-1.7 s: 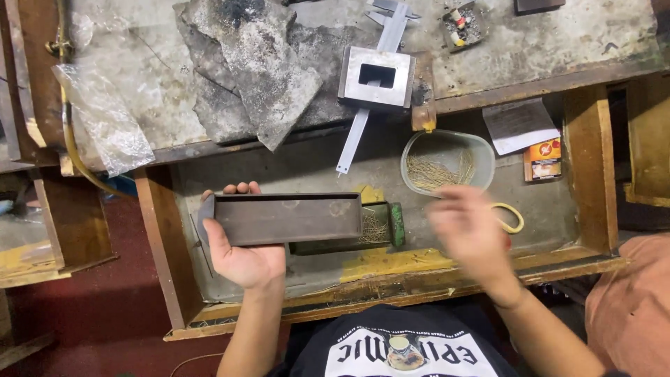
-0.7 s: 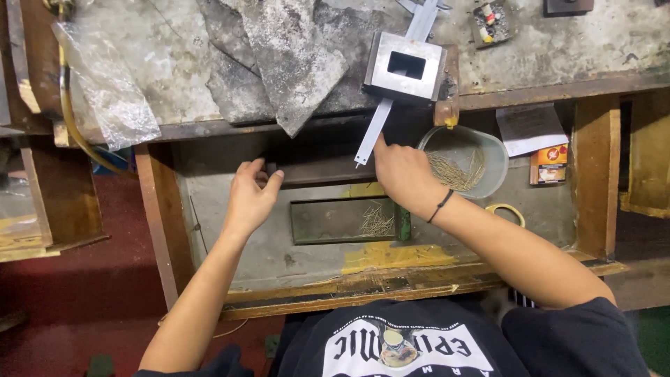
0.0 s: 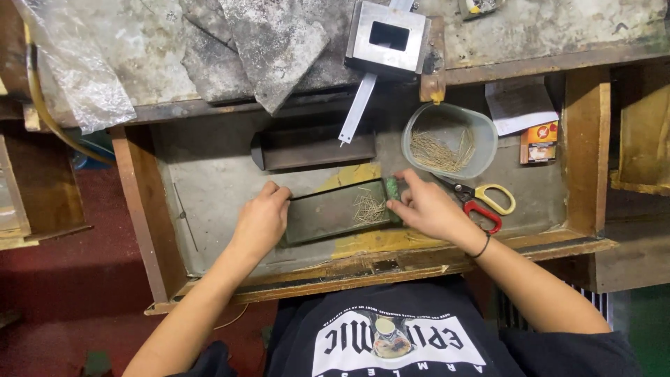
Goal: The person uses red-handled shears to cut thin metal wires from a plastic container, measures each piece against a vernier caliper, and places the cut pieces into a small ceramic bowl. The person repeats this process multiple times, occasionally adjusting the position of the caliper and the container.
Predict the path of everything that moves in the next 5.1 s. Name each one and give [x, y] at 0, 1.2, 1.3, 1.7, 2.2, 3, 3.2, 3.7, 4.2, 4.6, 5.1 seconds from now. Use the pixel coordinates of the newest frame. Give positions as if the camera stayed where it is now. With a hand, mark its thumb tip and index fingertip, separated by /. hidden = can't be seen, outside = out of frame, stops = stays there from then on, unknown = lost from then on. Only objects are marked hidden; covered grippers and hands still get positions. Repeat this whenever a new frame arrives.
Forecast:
dark brown rectangular metal tray: [314, 148] [314, 150] [315, 148] [327, 147] [331, 163] [343, 167] stops
shears with red and yellow handles: [473, 198] [473, 198] [473, 198] [473, 198] [473, 198] [501, 196] [494, 199] [558, 203] outside [653, 189] [651, 190]
left hand: [284, 203]/[287, 201] [262, 157]/[248, 151] [264, 156]/[253, 154] [279, 157]/[266, 159] [280, 176]/[272, 157] [328, 207]/[323, 181] [426, 220]/[432, 199] [434, 145]/[452, 143] [439, 147]/[444, 151] [453, 141]/[469, 135] [450, 140]/[471, 136]
right hand: [392, 205]/[396, 181] [404, 203]/[400, 181] [406, 201]/[409, 188] [398, 210]/[403, 195] [399, 212]/[403, 193] [488, 214]/[498, 201] [485, 221]/[500, 204] [540, 234]/[546, 217] [570, 225]/[582, 197] [558, 206]/[577, 187] [555, 207]/[573, 192]

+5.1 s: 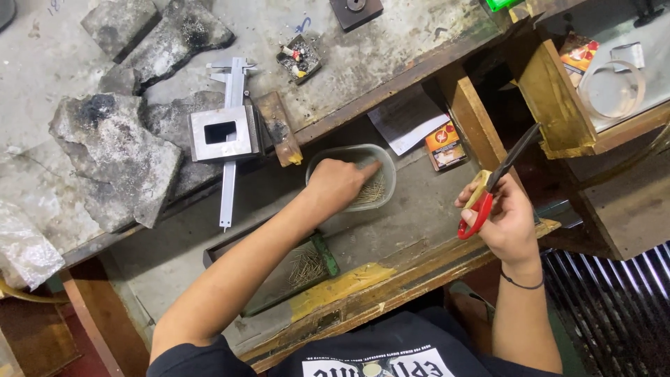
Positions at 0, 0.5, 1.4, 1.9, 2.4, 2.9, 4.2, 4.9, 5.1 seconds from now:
translucent plastic container of wires: [353, 178] [347, 181] [338, 190] [337, 186] [335, 176] stops
left hand: [352, 177]/[374, 165] [351, 184]/[370, 170] [342, 189]/[350, 190] [335, 198]/[350, 167] [353, 196]/[350, 166] [355, 191]/[351, 163] [366, 203]/[337, 168] [375, 206]/[342, 164] [375, 209]/[350, 161]

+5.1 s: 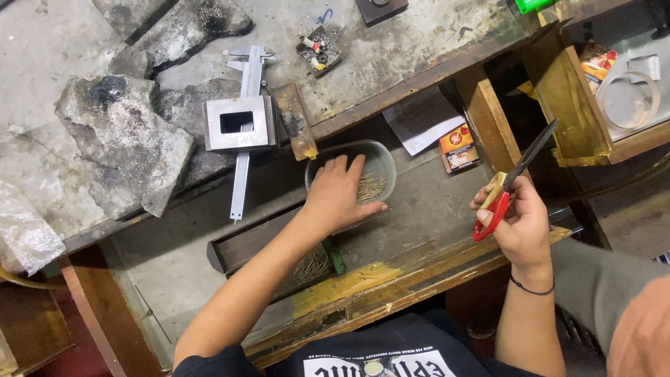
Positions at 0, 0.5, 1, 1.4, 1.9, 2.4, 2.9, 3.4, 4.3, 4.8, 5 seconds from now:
shears with red and yellow handles: [505, 187] [500, 190] [483, 193] stops
translucent plastic container of wires: [351, 174] [351, 174] [351, 174] [351, 174] [351, 174] [351, 174] [351, 174] [351, 174] [351, 174] [354, 171] [347, 158]
left hand: [386, 208]/[363, 158] [384, 206]/[369, 157] [376, 208]/[374, 159] [380, 206]/[377, 168] [379, 206]/[369, 178] [377, 210]/[372, 176] [377, 205]/[371, 173] [376, 209]/[368, 178] [379, 209]/[383, 174] [372, 213]/[359, 183] [374, 200]/[356, 176]
right hand: [479, 211]/[491, 188] [476, 213]/[488, 193] [461, 214]/[477, 196] stops

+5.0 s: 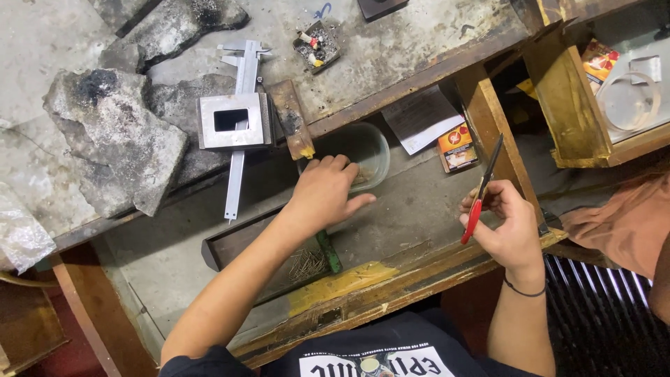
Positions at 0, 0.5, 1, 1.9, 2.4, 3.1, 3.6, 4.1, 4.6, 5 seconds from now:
shears with red and yellow handles: [478, 196] [478, 196] [478, 196] [477, 197] [475, 199] [372, 169] [366, 169] [389, 158] [388, 164] [386, 170]
left hand: [371, 199]/[353, 174] [339, 180]/[344, 163] [348, 187]/[345, 180] [330, 181]/[335, 181] [342, 178]/[350, 174] [349, 178]/[347, 159] [347, 173]/[341, 157] [358, 174]/[358, 164] [352, 174]/[355, 169] [350, 173]/[353, 167]
right hand: [460, 216]/[475, 197] [460, 216]/[474, 198] [461, 217]/[475, 197] [461, 216]/[475, 197] [458, 217]/[473, 199] [383, 184]/[377, 171] [374, 179]/[371, 169] [362, 179]/[368, 165] [359, 190]/[366, 173] [357, 188]/[368, 170]

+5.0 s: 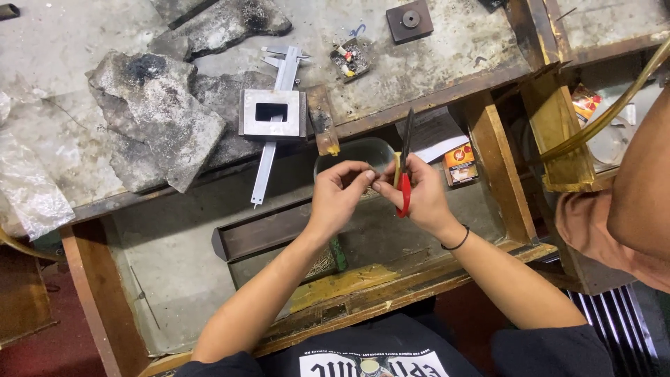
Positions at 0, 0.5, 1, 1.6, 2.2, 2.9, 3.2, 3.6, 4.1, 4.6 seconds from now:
shears with red and yellow handles: [403, 173] [404, 196] [398, 202] [395, 208] [393, 210] [390, 212] [417, 189] [405, 182] [392, 185] [308, 213]
small bunch of thin metal wires: [374, 178] [376, 184] [377, 185] [378, 183] [378, 185] [377, 186] [376, 184] [373, 184] [355, 210] [285, 234]
left hand: [371, 172]/[373, 167] [374, 185]/[375, 178] [376, 189]/[378, 179] [375, 187]/[381, 179] [377, 188]/[381, 180] [379, 190]/[386, 183] [373, 186]/[381, 180] [376, 190]/[383, 188] [351, 216]/[350, 215] [284, 239]/[284, 241]
right hand: [375, 187]/[385, 172] [371, 196]/[392, 187] [373, 193]/[388, 192] [373, 192]/[385, 194] [373, 195]/[385, 194] [374, 195]/[384, 195] [377, 186]/[392, 182] [380, 184]/[391, 176] [360, 201]/[374, 188] [282, 228]/[295, 215]

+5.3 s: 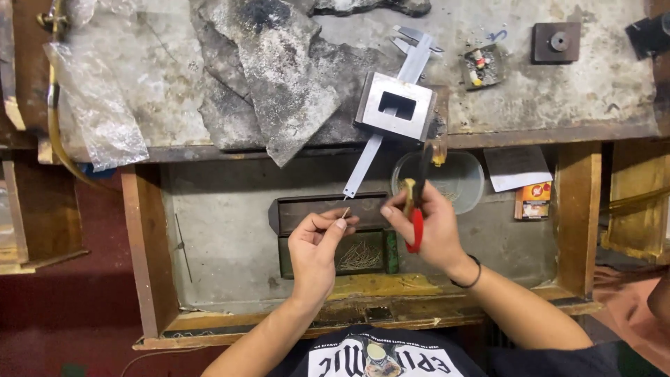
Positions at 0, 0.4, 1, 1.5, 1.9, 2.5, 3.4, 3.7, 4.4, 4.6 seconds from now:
shears with red and yellow handles: [417, 202] [420, 213] [390, 235] [388, 237] [429, 228] [424, 228] [417, 223] stops
small bunch of thin metal wires: [344, 215] [354, 218] [351, 223] [350, 223] [369, 230] [382, 238] [381, 235] stops
left hand: [342, 220]/[342, 229] [353, 222]/[349, 230] [345, 229]/[339, 237] [343, 229]/[338, 236] [365, 235]/[359, 243] [380, 245]/[375, 248] [378, 241]/[378, 236] [371, 239]/[373, 243] [378, 246]/[372, 241] [376, 240]/[374, 238]
right hand: [384, 212]/[395, 203] [387, 221]/[400, 210] [388, 253]/[402, 244] [392, 254]/[405, 246] [388, 240]/[399, 229] [384, 235]/[398, 228] [383, 232]/[394, 226] stops

